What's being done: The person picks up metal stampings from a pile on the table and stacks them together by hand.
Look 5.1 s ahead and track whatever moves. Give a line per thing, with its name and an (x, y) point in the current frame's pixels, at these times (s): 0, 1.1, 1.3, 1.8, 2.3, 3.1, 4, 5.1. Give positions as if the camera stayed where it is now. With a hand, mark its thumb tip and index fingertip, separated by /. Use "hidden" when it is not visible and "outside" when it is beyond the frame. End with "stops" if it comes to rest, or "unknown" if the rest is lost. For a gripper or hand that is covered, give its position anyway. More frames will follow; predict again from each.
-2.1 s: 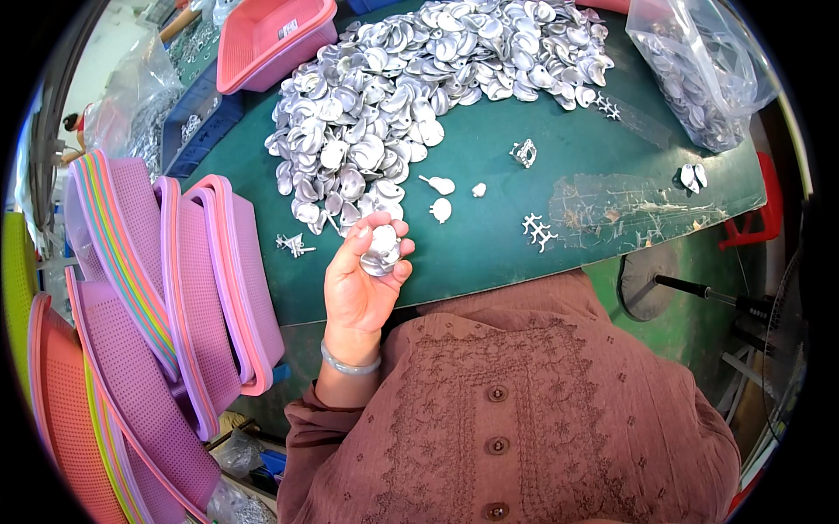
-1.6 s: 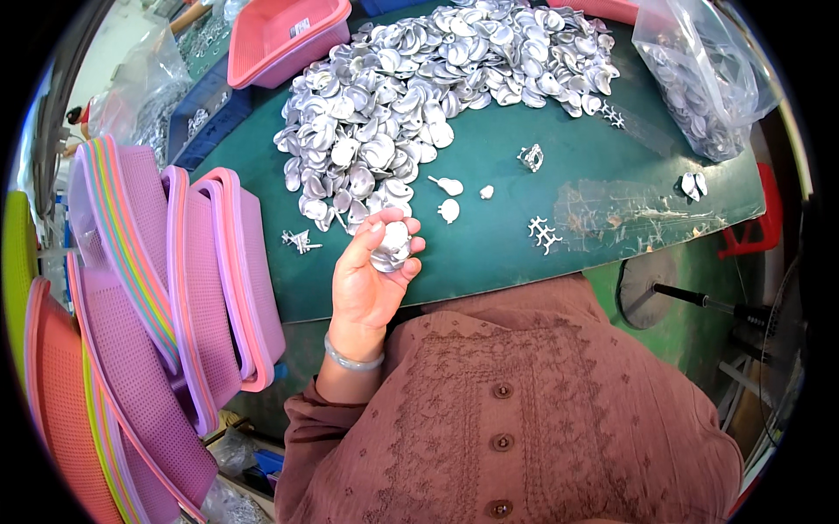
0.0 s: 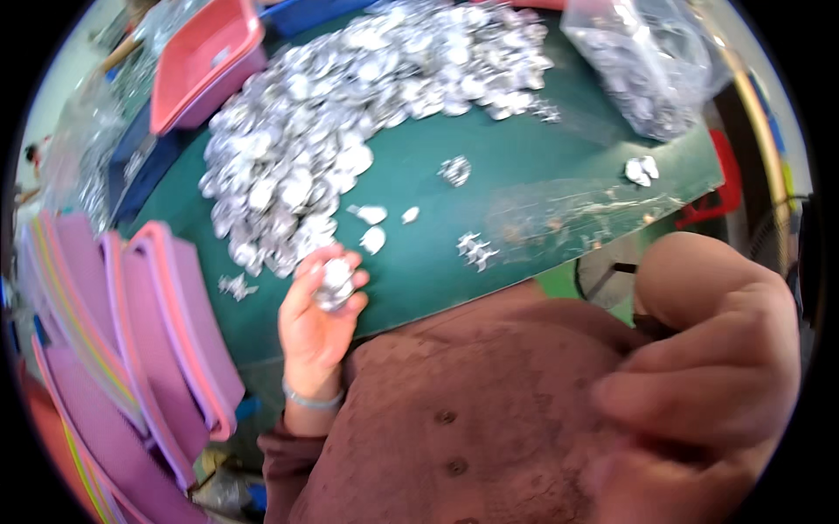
stack of silver metal stampings: (333, 284) (331, 294) (332, 297) (295, 320) (299, 321) (322, 308) (320, 327) (311, 331)
silver oval metal stamping: hidden hidden hidden hidden hidden (325, 258) (369, 318) (310, 330)
left hand: (303, 276)/(321, 255) (312, 275)/(330, 257) (308, 281)/(327, 264) (275, 303)/(289, 290) (284, 306)/(295, 288) (301, 288)/(320, 270) (350, 319)/(342, 300) (304, 313)/(305, 317)
right hand: (585, 485)/(575, 471) (561, 499)/(552, 490) (548, 497)/(540, 480) (350, 219)/(324, 216) (350, 262)/(342, 236) (329, 250)/(341, 262) (354, 258)/(345, 245) (410, 239)/(402, 234)

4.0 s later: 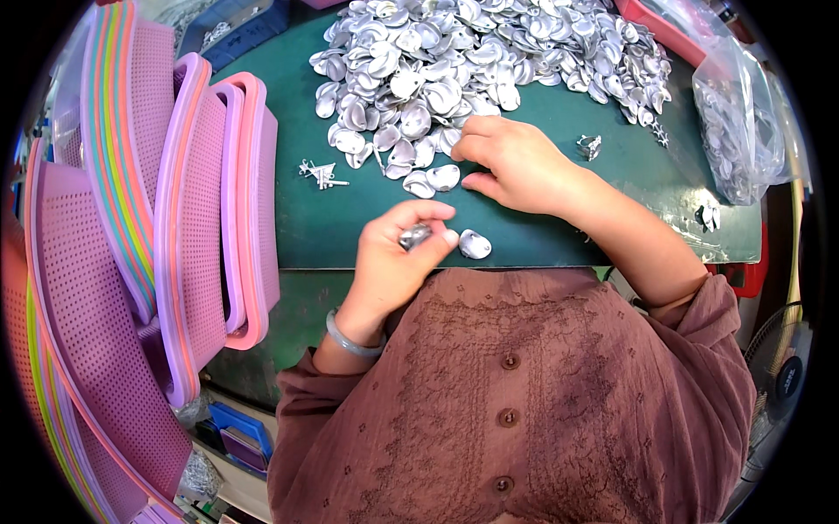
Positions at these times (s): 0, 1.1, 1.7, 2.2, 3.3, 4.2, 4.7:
stack of silver metal stampings: (414, 237) (413, 235) (448, 243) (469, 237) (434, 228) (384, 243) (419, 230)
silver oval metal stamping: (475, 244) (417, 231) (456, 239) hidden hidden hidden hidden
silver oval metal stamping: (443, 177) (443, 177) (519, 186) (493, 210) (453, 209) hidden hidden
silver oval metal stamping: hidden (454, 143) (454, 143) (454, 143) (455, 173) hidden hidden
silver oval metal stamping: (418, 185) (418, 185) (418, 185) (418, 185) (418, 185) (428, 172) (427, 215)
left hand: (454, 238)/(451, 215) (414, 212)/(412, 217) (445, 209)/(471, 202) (477, 210)/(482, 206) (416, 193)/(451, 180) (365, 222)/(385, 205) (401, 209)/(423, 198)
right hand: (475, 179)/(471, 163) (541, 182)/(533, 174) (541, 200)/(534, 191) (522, 211)/(516, 198) (466, 165)/(471, 176) (441, 172)/(447, 176) (436, 184)/(442, 179)

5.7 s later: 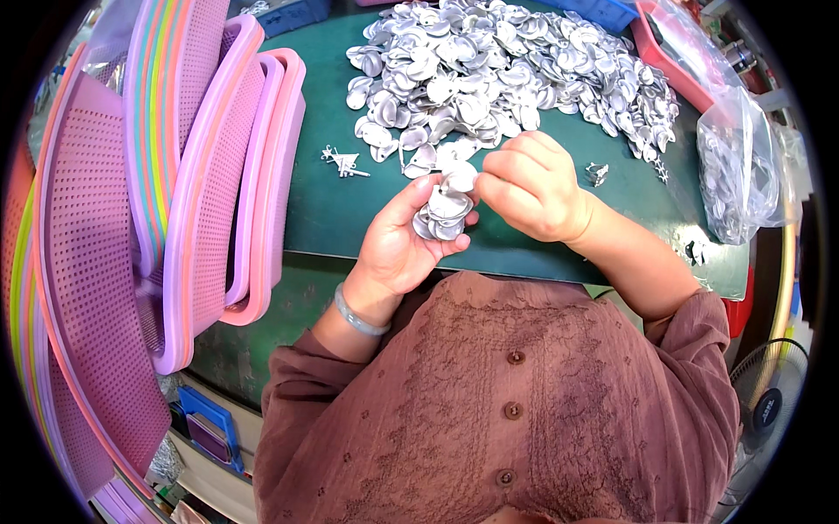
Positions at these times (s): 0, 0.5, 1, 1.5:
silver oval metal stamping: (459, 176) (438, 202) hidden hidden
silver oval metal stamping: hidden hidden (465, 163) (458, 187)
left hand: (421, 181)/(457, 176) (409, 188)/(432, 189) (425, 189)/(442, 179) (443, 189)/(457, 181)
right hand: (491, 195)/(487, 180) (462, 131)/(457, 123) (498, 190)/(494, 172) (500, 151)/(494, 136)

